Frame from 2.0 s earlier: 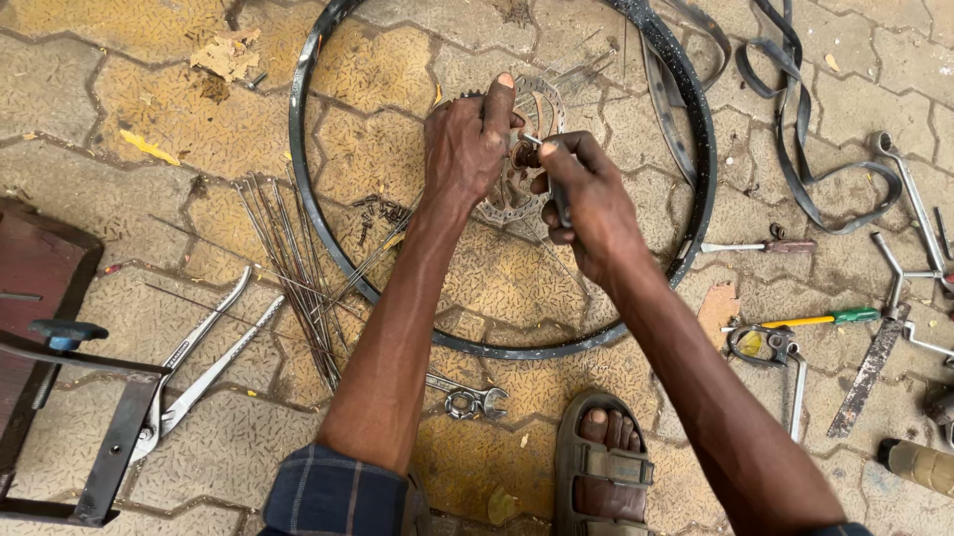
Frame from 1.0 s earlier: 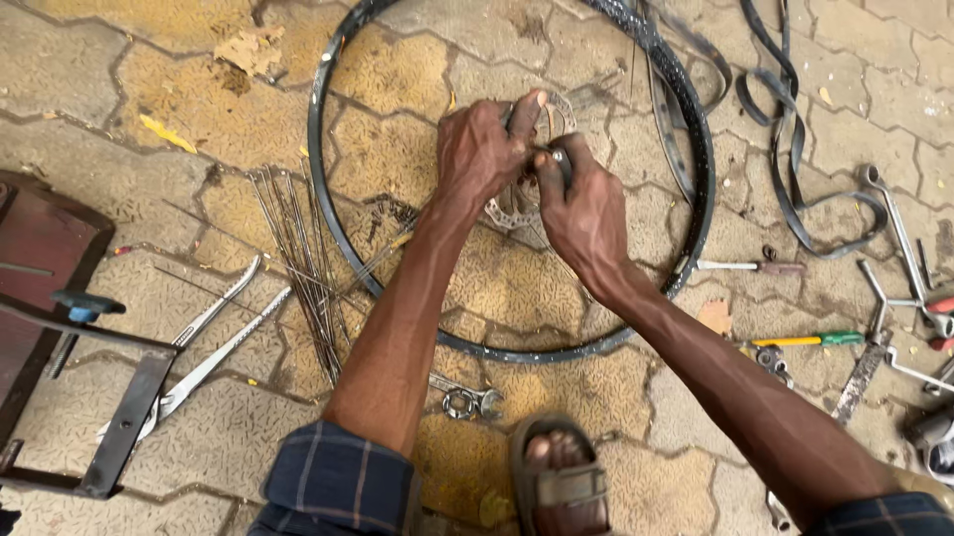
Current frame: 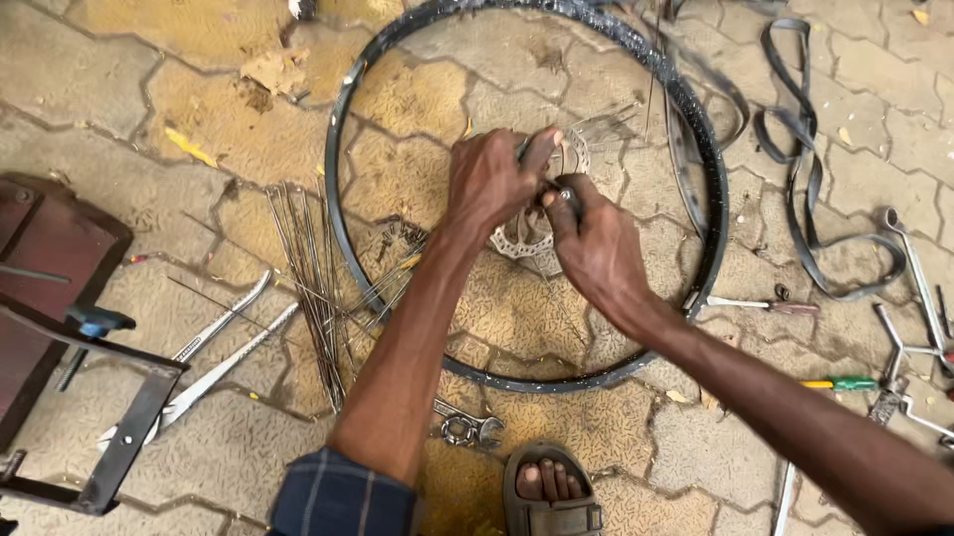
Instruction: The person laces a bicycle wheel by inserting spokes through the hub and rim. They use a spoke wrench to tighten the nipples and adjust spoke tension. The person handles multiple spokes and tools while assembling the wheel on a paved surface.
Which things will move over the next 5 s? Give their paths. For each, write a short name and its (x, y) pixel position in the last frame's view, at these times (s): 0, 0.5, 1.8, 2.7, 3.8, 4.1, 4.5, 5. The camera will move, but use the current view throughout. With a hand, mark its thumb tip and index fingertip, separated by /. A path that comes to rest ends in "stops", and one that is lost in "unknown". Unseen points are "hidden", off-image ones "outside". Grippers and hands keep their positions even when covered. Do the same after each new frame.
bicycle hub with disc rotor, sprockets and attached spokes: (526, 188) (527, 181) (526, 177) (524, 175) (526, 173) (527, 178) (525, 175) (525, 168)
black folding hex key multi-tool: (571, 203) (568, 196) (572, 197) (572, 200) (594, 191) (575, 198) (599, 201) (591, 270)
left hand: (550, 135)/(514, 177) (556, 141)/(523, 166) (559, 140)/(521, 169) (549, 140)/(521, 174) (554, 131)/(515, 164) (561, 136)/(526, 165) (551, 126)/(514, 151) (531, 113)/(525, 160)
right hand: (557, 186)/(555, 178) (555, 189)/(552, 182) (558, 188)/(558, 167) (563, 183)/(559, 163) (563, 184)/(568, 173) (561, 191)/(569, 183) (576, 200)/(575, 185) (585, 220)/(576, 219)

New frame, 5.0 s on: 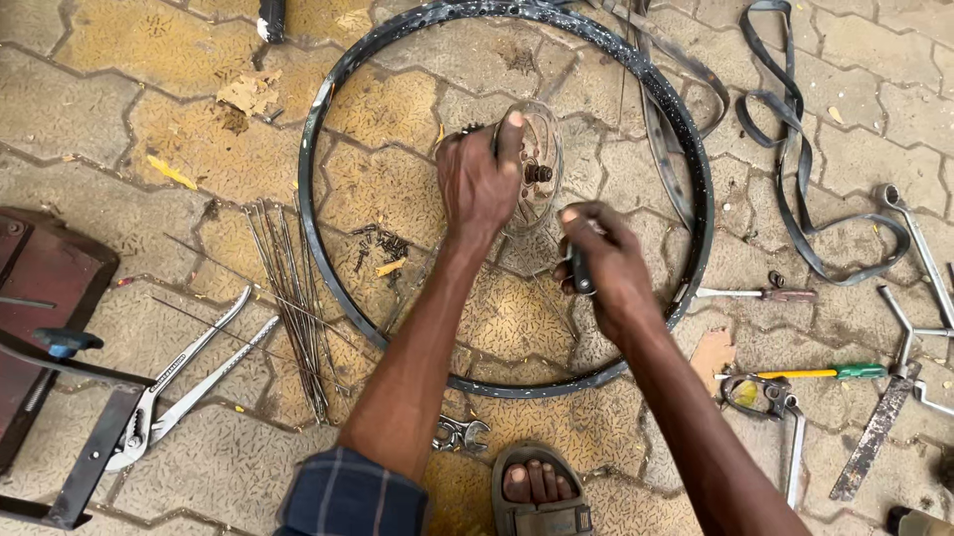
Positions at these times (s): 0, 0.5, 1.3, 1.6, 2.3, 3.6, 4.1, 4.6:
black folding hex key multi-tool: (580, 265) (573, 234) (564, 228) (559, 189) (553, 225) (554, 199) stops
left hand: (509, 115)/(511, 162) (495, 139)/(505, 147) (493, 146)/(507, 149) (495, 147)/(505, 163) (491, 147)/(498, 141) (527, 118)/(499, 146) (518, 130)/(494, 111) (522, 124)/(495, 109)
right hand: (569, 215)/(562, 216) (563, 189)/(547, 198) (556, 176)/(536, 190) (543, 173)/(541, 182) (543, 197)/(545, 186) (539, 194)/(540, 193) (537, 200)/(536, 187) (544, 200)/(540, 188)

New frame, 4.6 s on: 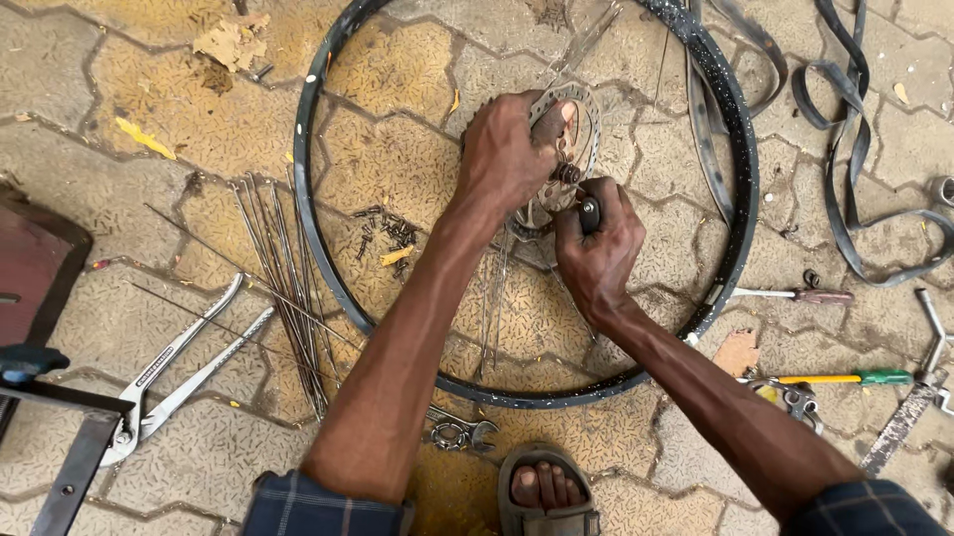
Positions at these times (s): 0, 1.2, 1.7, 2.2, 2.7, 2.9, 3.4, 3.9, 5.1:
bicycle hub with disc rotor, sprockets and attached spokes: (537, 161) (526, 139) (546, 142) (538, 136) (535, 131) (534, 128) (555, 134) (704, 249) (554, 273)
black folding hex key multi-tool: (589, 216) (592, 265) (763, 291) (773, 343) stops
single metal spoke: hidden hidden (578, 303) (578, 303) (565, 281) (559, 276) (670, 273) hidden hidden
left hand: (561, 119)/(530, 97) (543, 95)/(530, 125) (476, 122)/(469, 101) (493, 206)/(463, 172) (503, 194)/(479, 168) (500, 200)/(490, 194) (499, 37)/(494, 73) (700, 116)/(637, 134) (458, 302)/(458, 256)
right hand: (580, 210)/(577, 196) (566, 217)/(554, 216) (732, 290)/(756, 276) (546, 346)/(532, 342) (552, 295)/(575, 277) (566, 287)/(565, 277) (649, 261)/(646, 245) (627, 289)/(736, 168) (633, 378)/(613, 342)

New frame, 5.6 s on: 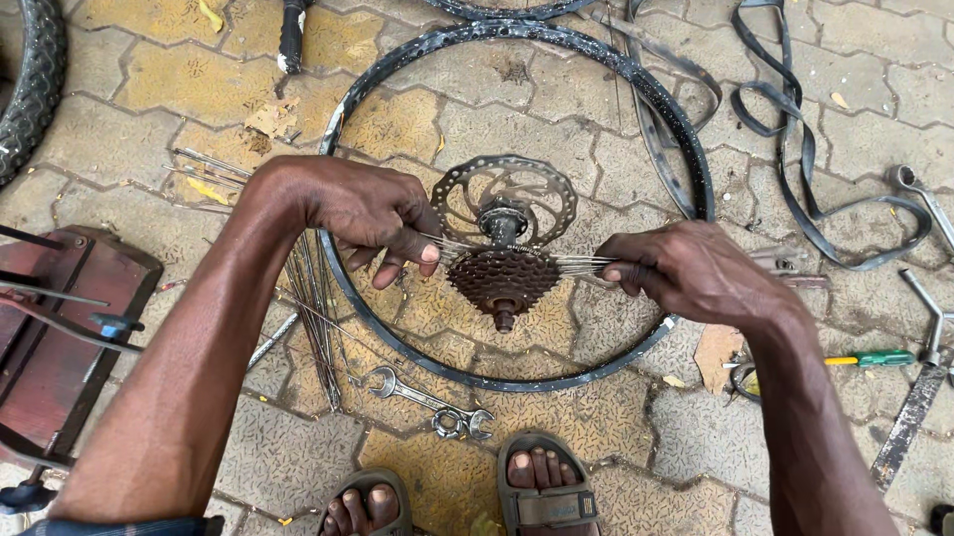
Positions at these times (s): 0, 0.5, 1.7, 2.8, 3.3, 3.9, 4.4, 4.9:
bicycle hub with disc rotor, sprockets and attached spokes: (502, 241) (509, 213) stops
single metal spoke: hidden hidden hidden (674, 197) (674, 203) (593, 252) (524, 255) (496, 356)
left hand: (440, 264)/(419, 267) (435, 219)/(426, 231) (420, 170)/(412, 139) (527, 175)/(520, 129) (495, 232)/(513, 224) (518, 280)/(535, 267) (467, 268)/(478, 274) (346, 274)/(244, 273)
right hand: (607, 279)/(605, 272) (599, 269)/(593, 266) (619, 215)/(616, 214) (705, 189)/(693, 181) (734, 187)/(744, 169) (689, 217)/(695, 207) (575, 223)/(561, 228) (483, 333)/(475, 327)

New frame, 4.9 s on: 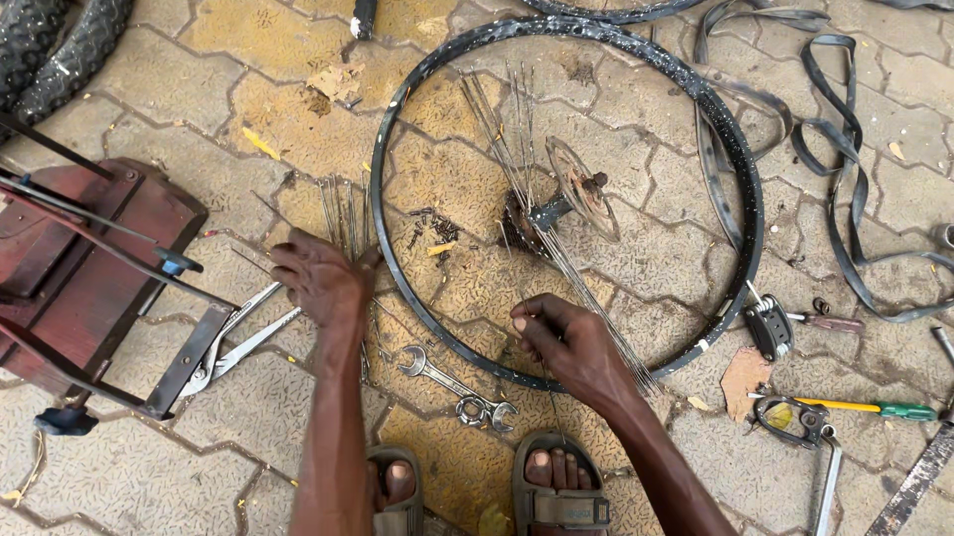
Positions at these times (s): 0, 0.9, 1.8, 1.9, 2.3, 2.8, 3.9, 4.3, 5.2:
large bundle of loose metal spokes: (347, 261) (339, 270) (335, 279) (337, 280) (340, 289) (348, 281) (363, 278) (372, 265) (364, 135)
single metal spoke: (537, 350) (528, 337) hidden hidden hidden hidden hidden hidden (554, 312)
left hand: (383, 247)/(285, 231) (344, 253)/(324, 255) (336, 268)/(248, 265) (334, 266)/(242, 265) (325, 268)/(262, 242) (360, 245)/(291, 258) (400, 256)/(320, 244) (378, 248)/(344, 238) (362, 120)/(387, 100)
right hand: (526, 325)/(516, 318) (523, 339)/(518, 332) (401, 316)/(401, 319) (408, 316)/(402, 315) (441, 361)/(438, 366) (435, 342)/(445, 340) (469, 340)/(481, 328) (466, 341)/(481, 327) (554, 280)/(541, 275)

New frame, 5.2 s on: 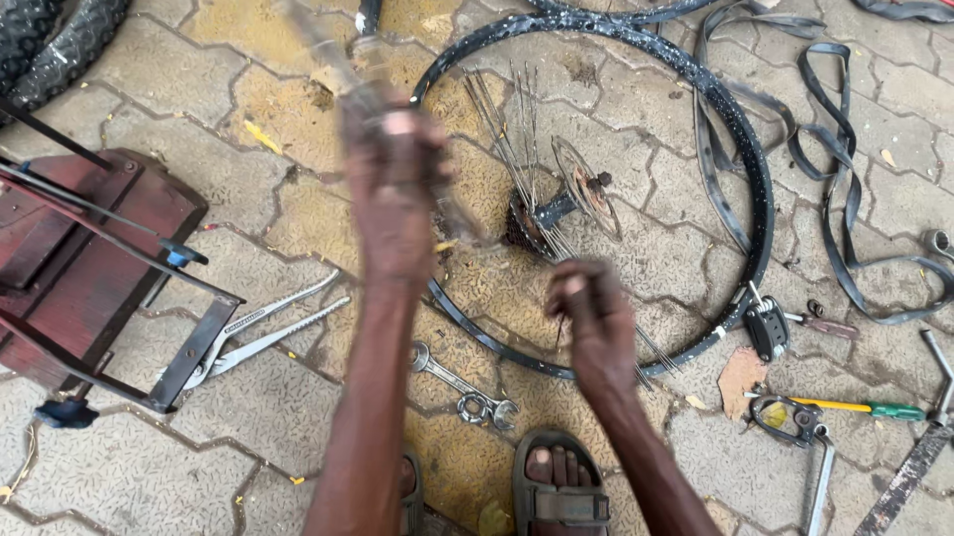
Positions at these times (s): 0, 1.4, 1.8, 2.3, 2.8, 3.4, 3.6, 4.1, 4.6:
large bundle of loose metal spokes: (391, 131) (559, 192) (575, 204) (563, 197) (562, 202) (554, 202) (543, 205) (527, 172) (521, 183)
small bunch of long metal spokes: hidden hidden hidden hidden (588, 178) (604, 164) (649, 142) (845, 105) (769, 152)
left hand: (385, 118)/(410, 99) (567, 206)/(577, 190) (571, 243)/(588, 206) (588, 213)/(580, 233) (593, 223)/(597, 220) (601, 222)/(595, 213) (598, 221)/(588, 217) (548, 163)/(558, 177) (538, 172)/(558, 196)
right hand: (564, 283)/(551, 279) (566, 224)/(567, 214) (561, 215)/(561, 140) (586, 196)/(591, 112) (581, 196)/(576, 176) (582, 176)/(571, 172) (660, 116)/(647, 119) outside (937, 104)/(900, 104)

